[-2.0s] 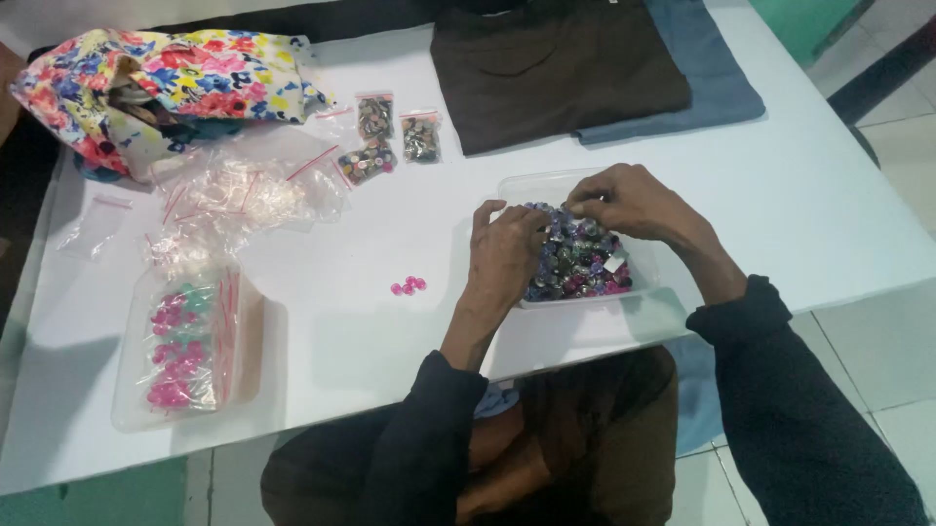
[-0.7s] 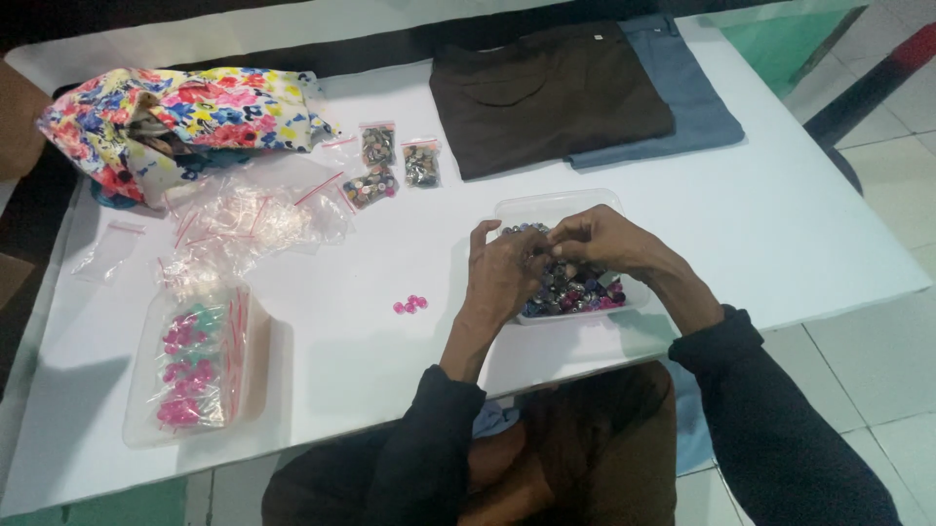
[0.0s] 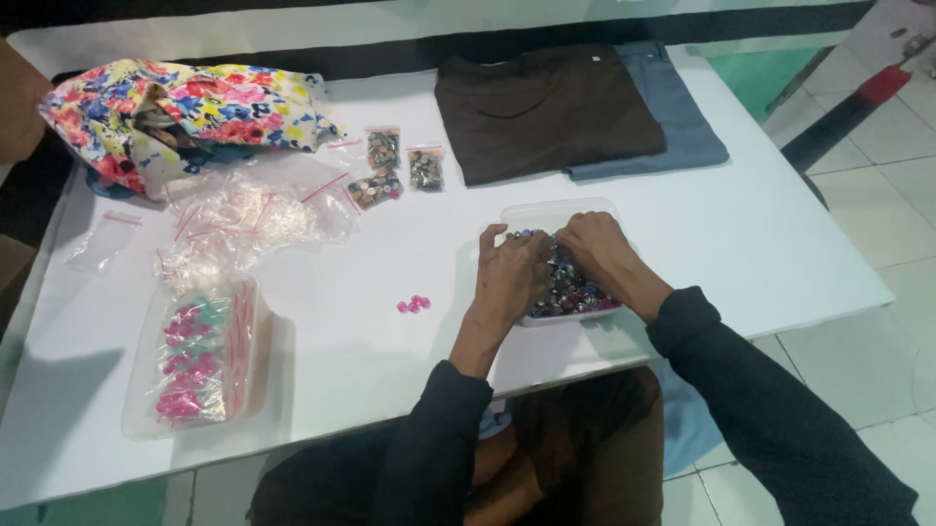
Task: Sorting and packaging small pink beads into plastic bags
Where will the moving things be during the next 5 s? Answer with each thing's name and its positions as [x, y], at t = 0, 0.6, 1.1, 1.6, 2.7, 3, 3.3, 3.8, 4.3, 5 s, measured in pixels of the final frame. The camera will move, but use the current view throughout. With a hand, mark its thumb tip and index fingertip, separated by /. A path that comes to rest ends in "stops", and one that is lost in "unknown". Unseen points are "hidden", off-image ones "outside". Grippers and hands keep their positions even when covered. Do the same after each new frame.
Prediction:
left hand: [540, 264]/[544, 261] [544, 259]/[549, 247] [545, 255]/[549, 245] [547, 254]/[551, 247] [537, 255]/[542, 252] [545, 249]/[545, 248] [538, 243]/[532, 244] [417, 332]/[413, 328] stops
right hand: [573, 239]/[575, 242] [553, 239]/[546, 244] [558, 220]/[553, 244] [561, 243]/[558, 240] [561, 237]/[557, 230] [558, 242]/[548, 237] [544, 244]/[539, 234] [437, 326]/[432, 323] [425, 323]/[425, 315] [421, 328]/[415, 314]

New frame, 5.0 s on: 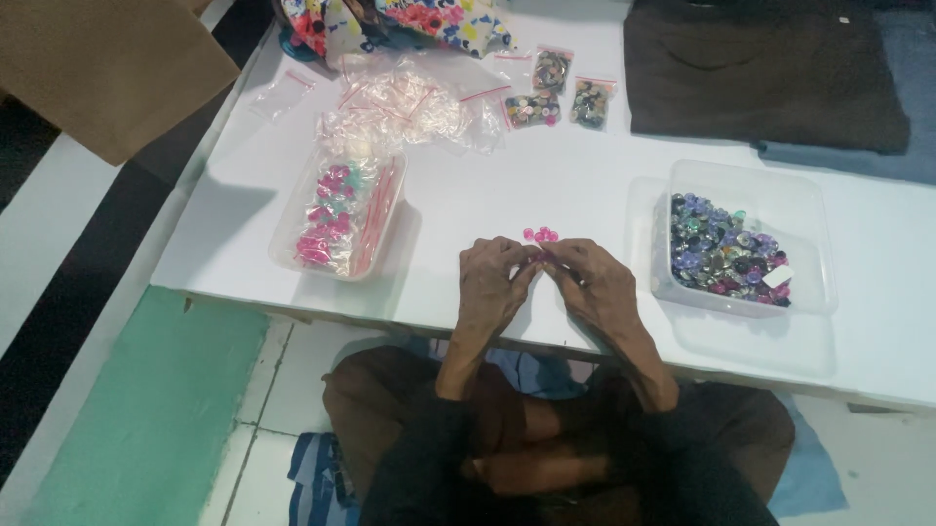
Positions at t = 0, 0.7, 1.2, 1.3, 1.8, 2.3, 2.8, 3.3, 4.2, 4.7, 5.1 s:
left hand: [537, 266]/[537, 256] [536, 264]/[537, 253] [534, 265]/[535, 251] [535, 266]/[537, 251] [536, 264]/[536, 249] [539, 266]/[540, 252] [562, 266]/[553, 242] [730, 251]/[744, 245] [742, 243]/[759, 238] [742, 241]/[751, 234] [747, 235]/[759, 229]
right hand: [545, 265]/[543, 249] [550, 264]/[546, 253] [546, 269]/[553, 243] [546, 270]/[556, 240] [549, 267]/[554, 247] [556, 266]/[561, 253] [618, 288]/[607, 267] [770, 276]/[761, 256] [774, 238]/[753, 220] [772, 232]/[765, 231] [770, 220]/[775, 210]

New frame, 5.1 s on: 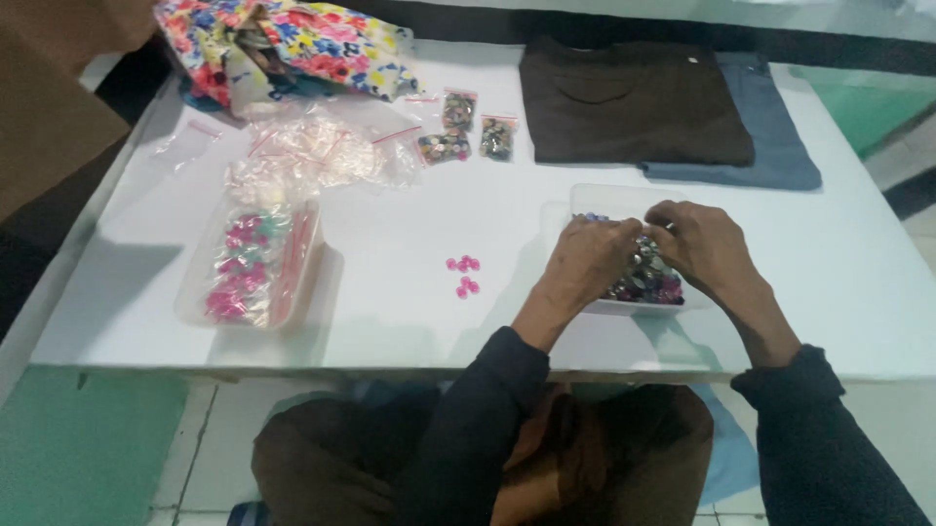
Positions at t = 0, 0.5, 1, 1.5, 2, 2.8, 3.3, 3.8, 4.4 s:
left hand: [631, 238]/[639, 233] [520, 258]/[511, 252] [456, 284]/[451, 267] [453, 281]/[455, 258] [460, 285]/[459, 251] [452, 295]/[441, 248] [385, 243]/[380, 213] [380, 253]/[369, 219] [374, 225]/[359, 206]
right hand: [647, 224]/[650, 216] [538, 286]/[543, 274] [466, 283]/[472, 258] [465, 281]/[465, 256] [468, 282]/[469, 254] [468, 280]/[476, 245] [400, 211]/[395, 199] [394, 190]/[389, 180] [422, 160]/[408, 156]

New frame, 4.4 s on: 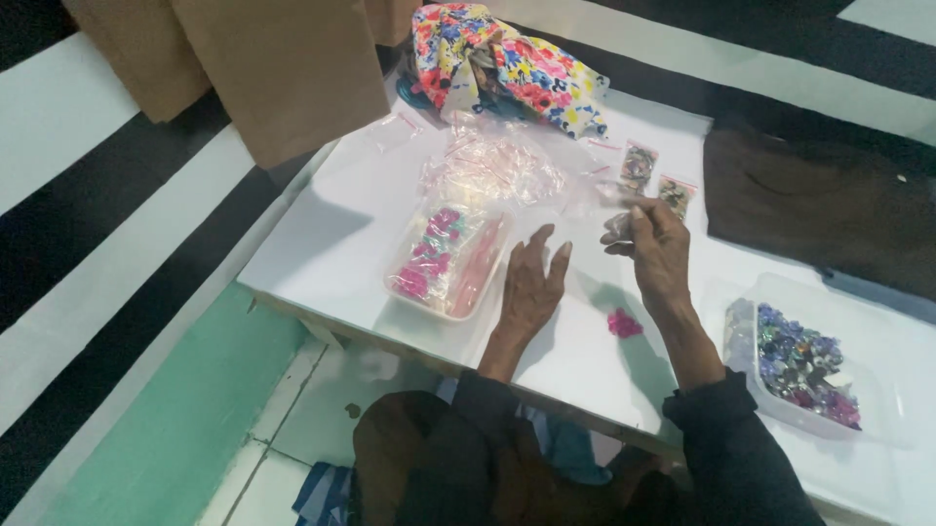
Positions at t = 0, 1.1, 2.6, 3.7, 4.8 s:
small clear zip bag: [600, 199] [690, 331] [623, 329] [627, 333] [608, 324]
left hand: [566, 255]/[552, 232] [676, 332]/[683, 333] [603, 317]/[602, 328] [621, 318]/[625, 307] [600, 307]/[603, 297]
right hand: [637, 209]/[620, 202] [706, 332]/[697, 322] [669, 329]/[679, 279] [654, 313]/[644, 295] [652, 320]/[644, 307]

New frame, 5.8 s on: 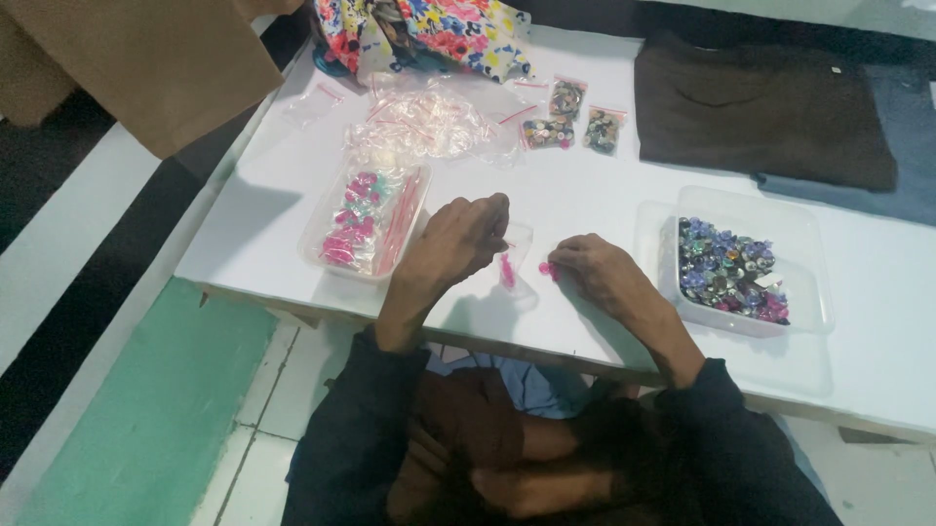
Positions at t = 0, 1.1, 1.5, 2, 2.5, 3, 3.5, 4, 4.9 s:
small clear zip bag: [513, 262] [523, 271] [518, 267] [517, 265] [522, 261] [518, 271] [534, 276] [525, 282] [348, 236]
cluster of pink beads: [548, 269] [520, 278] [514, 271] [511, 271] [518, 273] [515, 277] [532, 291] [524, 294] [338, 248]
left hand: [499, 243]/[502, 236] [509, 246]/[515, 230] [496, 251]/[504, 229] [497, 246]/[503, 231] [503, 248]/[511, 229] [506, 246]/[504, 236] [541, 257]/[529, 242] [531, 258]/[531, 254] [365, 206]/[371, 195]
right hand: [564, 264]/[551, 261] [530, 233]/[519, 211] [565, 228]/[555, 217] [550, 278]/[535, 268] [526, 226]/[522, 209] [518, 243]/[524, 192] [542, 276]/[540, 219] [538, 254]/[531, 252] [403, 235]/[426, 196]

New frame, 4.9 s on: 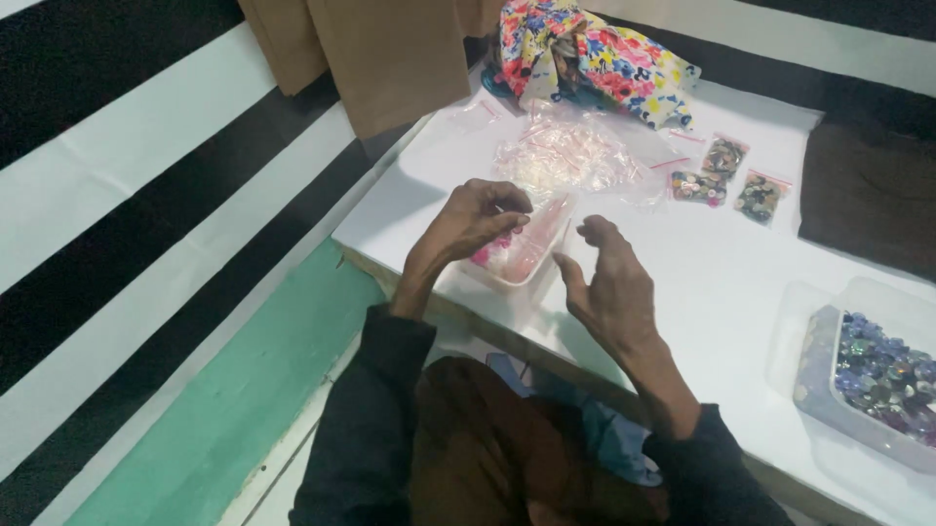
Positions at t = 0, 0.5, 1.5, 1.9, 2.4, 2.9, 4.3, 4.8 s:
small clear zip bag: [500, 241] [498, 240] [508, 242] [510, 245] [519, 246] stops
left hand: [525, 218]/[532, 210] [500, 223]/[501, 195] [519, 232]/[519, 200] [523, 230]/[521, 200] [559, 213]/[564, 199] [906, 411]/[907, 405] [877, 387]/[892, 384] [892, 406]/[900, 386]
right hand: [557, 254]/[589, 222] [512, 282]/[516, 251] [513, 284]/[516, 256] [513, 288]/[516, 253] [590, 295]/[601, 255] outside/[923, 398] outside/[934, 381] [926, 393]/[912, 379]

